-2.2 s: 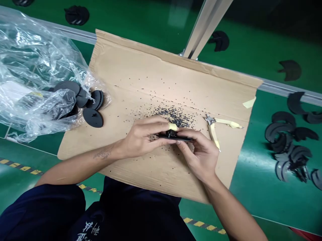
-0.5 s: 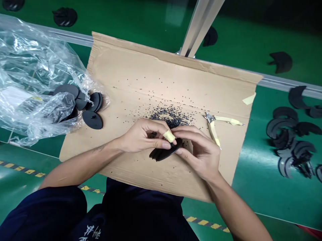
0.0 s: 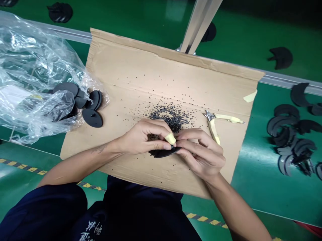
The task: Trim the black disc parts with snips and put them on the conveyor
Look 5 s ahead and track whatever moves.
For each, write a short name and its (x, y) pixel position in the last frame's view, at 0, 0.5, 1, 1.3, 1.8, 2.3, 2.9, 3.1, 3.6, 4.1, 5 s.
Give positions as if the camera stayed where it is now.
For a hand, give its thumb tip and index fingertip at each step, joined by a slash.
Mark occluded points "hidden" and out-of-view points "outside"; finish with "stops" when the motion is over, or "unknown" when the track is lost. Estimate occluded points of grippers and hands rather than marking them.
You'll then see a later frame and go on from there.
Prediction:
yellow-handled snips: (214, 120) (214, 120) (214, 120) (214, 116) (189, 131) (191, 132) (193, 134) (196, 127) (202, 131) (200, 130) (193, 134)
black disc assembly: (164, 149) (165, 140) (152, 131) (149, 127) (159, 125) (163, 127) (164, 130) (165, 126) (173, 126) (169, 127) (172, 135)
left hand: (175, 149)/(175, 148) (175, 147)/(180, 137) (169, 135)/(175, 124) (167, 130)/(171, 120) (169, 131)/(174, 119) (169, 133)/(175, 121) (172, 135)/(177, 125) (172, 132)/(175, 122) (168, 129)/(167, 118) (163, 124)/(172, 121) (166, 130)/(175, 127)
right hand: (174, 147)/(172, 142) (176, 146)/(178, 141) (208, 135)/(220, 115) (213, 130)/(215, 109) (186, 140)/(187, 118) (186, 137)/(192, 119) (190, 135)/(192, 122) (191, 130)/(197, 116) (200, 142)/(191, 123) (192, 134)/(200, 115) (190, 137)/(193, 121)

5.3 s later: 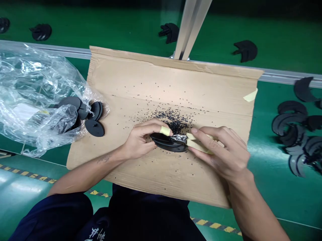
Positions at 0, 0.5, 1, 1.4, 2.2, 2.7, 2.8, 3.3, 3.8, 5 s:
yellow-handled snips: (189, 140) (189, 141) (214, 123) (219, 124) (214, 122) stops
black disc assembly: (169, 143) (170, 145) (162, 119) (126, 19) (96, 19) stops
black crescent part with stem: (170, 32) (170, 32) (170, 32) (170, 32) (165, 78) (191, 138) (194, 135) (186, 137) (187, 135) (173, 150)
black round disc: (95, 128) (95, 128) (95, 128) (95, 128) (95, 128) (94, 128) (94, 129) (172, 136) (173, 137) (166, 149)
left hand: (166, 138)/(171, 134) (167, 138)/(174, 135) (150, 107)/(161, 109) (128, 27)/(129, 11) (153, 76)/(158, 78) (94, 122)/(103, 125) (87, 124)/(98, 126) (157, 141)/(169, 143) (160, 140)/(170, 140) (168, 153)/(174, 141)
right hand: (189, 140)/(188, 129) (191, 141)/(189, 131) (211, 124)/(214, 111) (212, 128)/(221, 112) (205, 136)/(210, 117) (192, 143)/(188, 139) (194, 138)/(192, 136) (180, 136)/(176, 131) (178, 139)/(179, 132) (170, 148)/(167, 148)

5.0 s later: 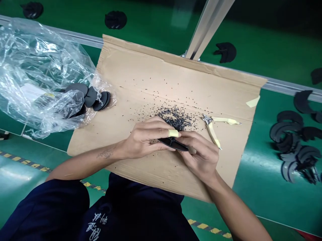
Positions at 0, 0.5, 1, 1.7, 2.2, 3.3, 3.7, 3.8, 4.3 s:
yellow-handled snips: (213, 124) (213, 124) (211, 123) (189, 138) (189, 139) (177, 149) (198, 137) (192, 138) (189, 140)
black crescent part with stem: (178, 145) (179, 147) (164, 132) (165, 133) (164, 136) (169, 131) (172, 134) (172, 136) (173, 139)
black round disc: (172, 143) (174, 145) (160, 132) (162, 132) (162, 135) (166, 131) (170, 134) (171, 135) (171, 138)
left hand: (175, 146)/(182, 135) (176, 152)/(182, 140) (171, 137)/(173, 126) (171, 140)/(171, 129) (171, 140)/(173, 133) (170, 135)/(170, 126) (163, 130)/(174, 127) (164, 132)/(175, 129) (167, 136)/(175, 131)
right hand: (176, 143)/(173, 142) (174, 144)/(173, 145) (207, 135)/(217, 114) (185, 144)/(185, 125) (186, 142)/(185, 126) (175, 152)/(174, 137) (190, 141)/(194, 125) (188, 141)/(191, 125) (188, 140)/(191, 127)

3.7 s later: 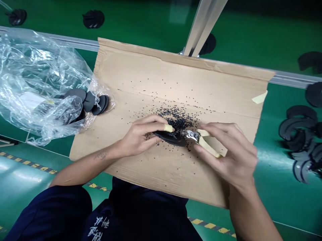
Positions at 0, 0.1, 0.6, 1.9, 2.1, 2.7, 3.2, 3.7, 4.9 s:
yellow-handled snips: (200, 138) (194, 139) (191, 140) (222, 124) (220, 128) stops
black crescent part with stem: (171, 138) (172, 139) (172, 143) (148, 68) (145, 4) (136, 14) stops
black round disc: (169, 137) (170, 139) (170, 142) (146, 69) (143, 4) (136, 14) stops
black crescent part with stem: (208, 44) (208, 44) (208, 44) (208, 44) (208, 44) (192, 25) (192, 143) (192, 139) (199, 139)
black round disc: (89, 102) (89, 102) (89, 102) (89, 102) (89, 102) (89, 102) (89, 102) (89, 97) (189, 138)
left hand: (162, 133)/(174, 130) (164, 134)/(174, 131) (167, 139)/(174, 134) (144, 73)/(155, 63) (146, 23)/(151, 7) (191, 32)/(187, 23) (178, 132)/(180, 134) (85, 101)/(89, 97) (172, 141)/(184, 141)
right hand: (191, 144)/(195, 127) (189, 143)/(192, 127) (189, 142)/(192, 128) (213, 134)/(218, 116) (200, 125)/(203, 112) (217, 131)/(213, 126) (190, 145)/(190, 132) (191, 141)/(186, 134) (198, 143)/(192, 139)

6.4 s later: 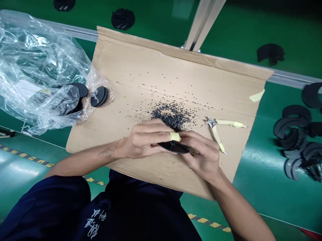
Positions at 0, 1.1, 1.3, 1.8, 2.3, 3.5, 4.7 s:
yellow-handled snips: (216, 127) (216, 127) (216, 127) (216, 127) (217, 126) (190, 133) (189, 137)
black crescent part with stem: (177, 147) (169, 140) (170, 141) (168, 145) (166, 128) (165, 128) (170, 122)
black round disc: (171, 145) (165, 140) (166, 139) (163, 144) (154, 130) (163, 122) (164, 118)
left hand: (175, 147)/(180, 140) (177, 151)/(181, 136) (171, 135)/(179, 139) (175, 142)/(176, 142) (169, 130)/(172, 122) (171, 134)/(176, 124) (168, 124)/(168, 115)
right hand: (176, 143)/(175, 144) (178, 143)/(178, 139) (179, 143)/(178, 141) (176, 145)/(176, 142) (210, 137)/(223, 112) (186, 139)/(189, 121) (184, 141)/(183, 127)

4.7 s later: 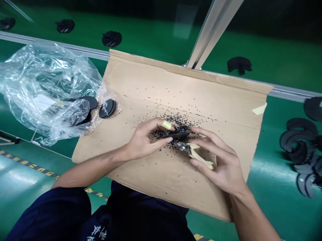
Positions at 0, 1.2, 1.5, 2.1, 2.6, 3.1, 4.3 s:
yellow-handled snips: (192, 150) (194, 147) (195, 149) (196, 151) (227, 137) (267, 150) (267, 150)
black crescent part with stem: (174, 135) (177, 149) (177, 151) (177, 154) (172, 119) hidden (136, 39)
black round disc: (171, 135) (175, 149) (175, 151) (175, 153) (170, 118) hidden (136, 39)
black crescent part with stem: (240, 65) (240, 65) (240, 65) (240, 65) (240, 65) (240, 65) (231, 146)
left hand: (172, 138)/(172, 129) (170, 140)/(180, 139) (172, 143)/(183, 140) (171, 144)/(183, 142) (170, 116)/(170, 119) (183, 51)/(178, 55) (127, 93)/(123, 99)
right hand: (188, 155)/(187, 141) (192, 150)/(193, 136) (192, 151)/(194, 138) (192, 153)/(192, 141) (215, 138)/(219, 126) (211, 141)/(214, 134) (220, 142)/(218, 133)

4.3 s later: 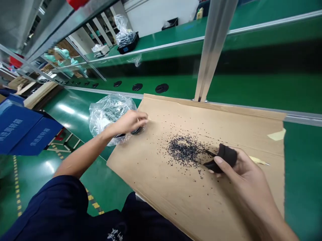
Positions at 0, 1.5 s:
left hand: (149, 118)/(147, 122) (132, 128)/(133, 126)
right hand: (212, 154)/(215, 150) (203, 153)/(210, 148)

